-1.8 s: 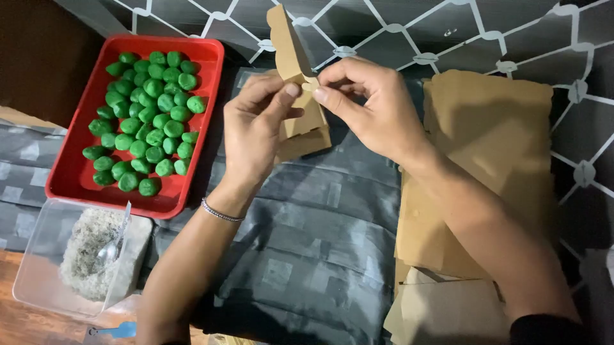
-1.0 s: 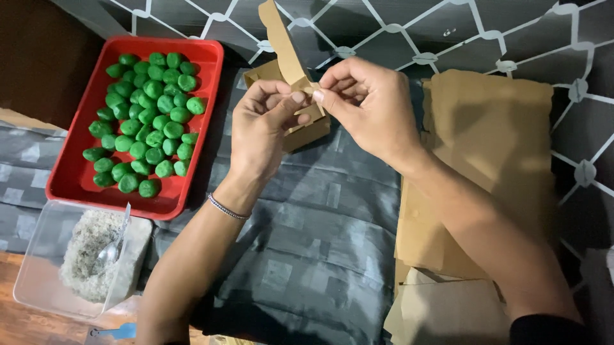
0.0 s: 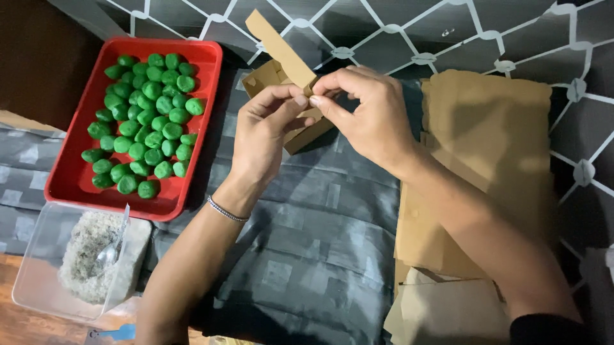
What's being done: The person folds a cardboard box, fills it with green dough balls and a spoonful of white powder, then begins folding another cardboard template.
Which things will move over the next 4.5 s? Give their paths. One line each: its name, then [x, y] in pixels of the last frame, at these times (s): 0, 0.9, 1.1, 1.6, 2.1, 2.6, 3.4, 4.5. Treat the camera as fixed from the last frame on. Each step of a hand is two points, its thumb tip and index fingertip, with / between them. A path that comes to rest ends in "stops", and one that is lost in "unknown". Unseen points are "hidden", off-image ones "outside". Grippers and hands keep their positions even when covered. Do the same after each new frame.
brown cardboard clamshell box: [288, 84] [258, 78] [260, 78] [271, 79] [281, 78] [283, 89] [330, 135] [333, 140]
left hand: [302, 98]/[304, 99] [295, 96]/[289, 103] [291, 96]/[287, 99] [298, 98]/[291, 94] [291, 112]/[262, 57] [300, 95]/[238, 50] [315, 162]/[304, 95] [282, 151]/[306, 120]
right hand: [313, 96]/[316, 95] [302, 134]/[300, 63] [300, 133]/[299, 66] [308, 126]/[307, 77] [303, 126]/[312, 86] [313, 102]/[312, 75] [375, 64]/[380, 40] [471, 277]/[465, 233]

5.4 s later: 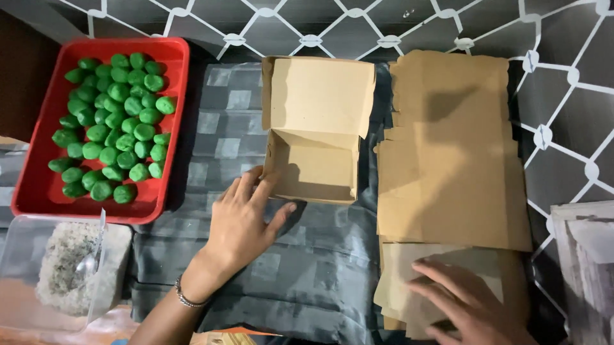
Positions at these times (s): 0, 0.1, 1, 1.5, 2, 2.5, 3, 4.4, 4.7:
brown cardboard clamshell box: [316, 132] [318, 132] [320, 131] [320, 131] [318, 131] [321, 130] [329, 128] [319, 127] [320, 127]
brown paper liner sheet: [446, 283] [446, 283] [455, 250] [455, 276] [474, 187] [306, 180] [311, 174] [302, 165] [297, 163]
left hand: [291, 203]/[277, 172] [290, 200]/[278, 188] [281, 193]/[276, 178] [282, 194]/[278, 181] [280, 196]/[274, 184] [283, 199]/[269, 197] [277, 201]/[276, 194] [273, 195]/[269, 195] [272, 197]/[267, 197]
right hand: [428, 330]/[410, 288] [433, 326]/[420, 287] [482, 269]/[505, 261] [483, 277]/[517, 301] [516, 171]/[511, 153] [324, 150]/[287, 141] [329, 147]/[284, 131] [329, 155]/[337, 164] [327, 199]/[347, 189]

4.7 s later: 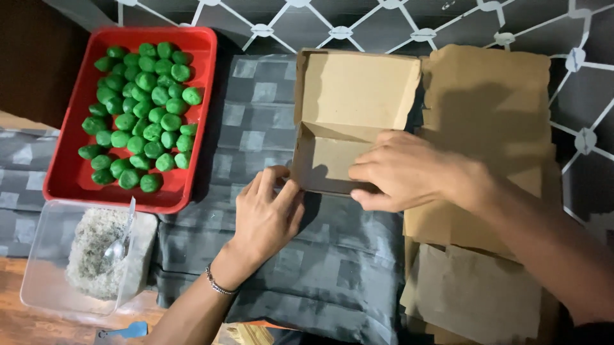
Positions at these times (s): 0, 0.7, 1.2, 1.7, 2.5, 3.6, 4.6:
brown cardboard clamshell box: [352, 126] [342, 109] [312, 101] [263, 111] [267, 130] stops
brown paper liner sheet: [338, 163] [281, 155] stops
green dough ball: [192, 96] [192, 96] [194, 89] hidden hidden hidden [257, 132]
left hand: [299, 194]/[295, 194] [196, 136]/[192, 146] [198, 105]/[187, 84] [191, 98]/[181, 93] [254, 172]/[245, 180] [253, 153]/[250, 163] [200, 61]/[194, 91]
right hand: [355, 199]/[375, 190] [342, 176]/[341, 177] [339, 179]/[339, 158] [304, 184]/[300, 168] [305, 203]/[309, 191] [309, 200]/[306, 188] [307, 194]/[309, 182]

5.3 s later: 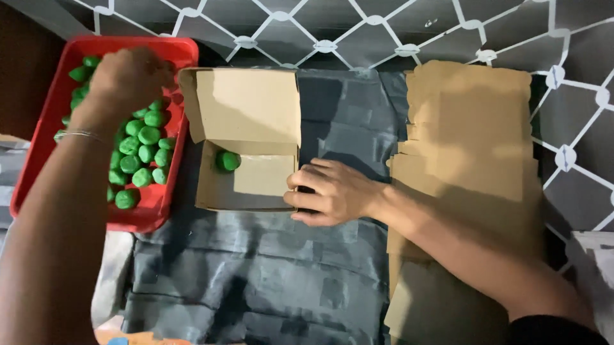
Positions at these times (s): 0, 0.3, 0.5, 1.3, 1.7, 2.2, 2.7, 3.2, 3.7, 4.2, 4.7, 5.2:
brown cardboard clamshell box: [248, 142] [251, 144] [262, 142] [255, 133] [254, 133] [257, 134] [257, 133] [254, 137] [255, 132] stops
green dough ball: hidden [191, 125] hidden hidden hidden [255, 155] stops
green dough ball: [162, 69] [162, 69] [162, 69] [162, 69] [162, 69] [169, 68] [177, 67] [189, 66] [225, 104] [252, 132] [273, 154] [273, 154]
left hand: [169, 72]/[168, 78] [189, 104]/[186, 109] [224, 149]/[191, 117] [257, 152]/[256, 161] [254, 154]/[256, 157] [142, 59]/[151, 49] [173, 83]/[167, 80] [176, 58]/[185, 57] [273, 158]/[272, 160] [278, 148]/[268, 147] [142, 69]/[134, 43] [160, 65]/[145, 48]

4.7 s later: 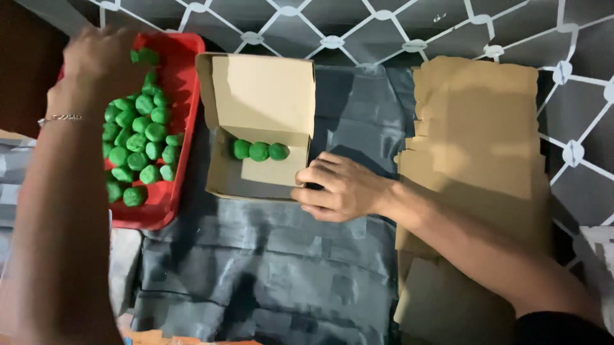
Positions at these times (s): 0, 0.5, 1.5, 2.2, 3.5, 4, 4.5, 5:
green dough ball: hidden hidden hidden [287, 164] [297, 155] stops
green dough ball: [158, 98] [158, 98] [158, 98] [158, 98] hidden hidden [214, 80] [256, 179]
left hand: [144, 67]/[135, 40] [162, 63]/[147, 46] [182, 93]/[183, 79] [288, 176]/[293, 155] [199, 64]/[197, 68] [175, 81]/[173, 96] [202, 91]/[210, 64] [249, 180]/[261, 171]
right hand: [301, 199]/[295, 194] [301, 199]/[295, 193] [301, 203]/[300, 197] [302, 206]/[307, 200] [300, 199]/[301, 197] [300, 202]/[303, 195] [299, 203]/[298, 196] [299, 209]/[312, 202]

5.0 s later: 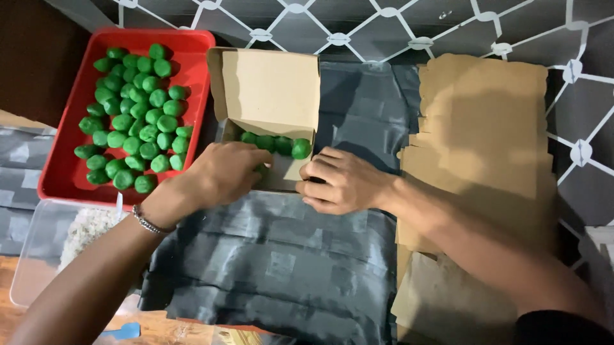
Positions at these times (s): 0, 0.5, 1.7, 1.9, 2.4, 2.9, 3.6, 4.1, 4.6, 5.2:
green dough ball: [261, 170] hidden [245, 158] stops
green dough ball: [162, 68] [162, 68] hidden hidden [166, 37] [277, 160] [263, 163] stops
left hand: [255, 171]/[267, 163] [248, 154]/[244, 159] [166, 73]/[167, 84] [171, 74]/[167, 83] [164, 50]/[158, 37] [268, 166]/[270, 163] [260, 150]/[253, 154] [265, 165]/[257, 151] [211, 60]/[191, 59] [190, 105]/[186, 90]
right hand: [300, 199]/[314, 192] [302, 200]/[312, 192] [303, 191]/[303, 186] [303, 190]/[303, 185] [303, 188]/[304, 186] [303, 196]/[305, 191] [302, 196]/[305, 189] [303, 196]/[308, 189] [303, 188]/[304, 185] [304, 187]/[305, 184]

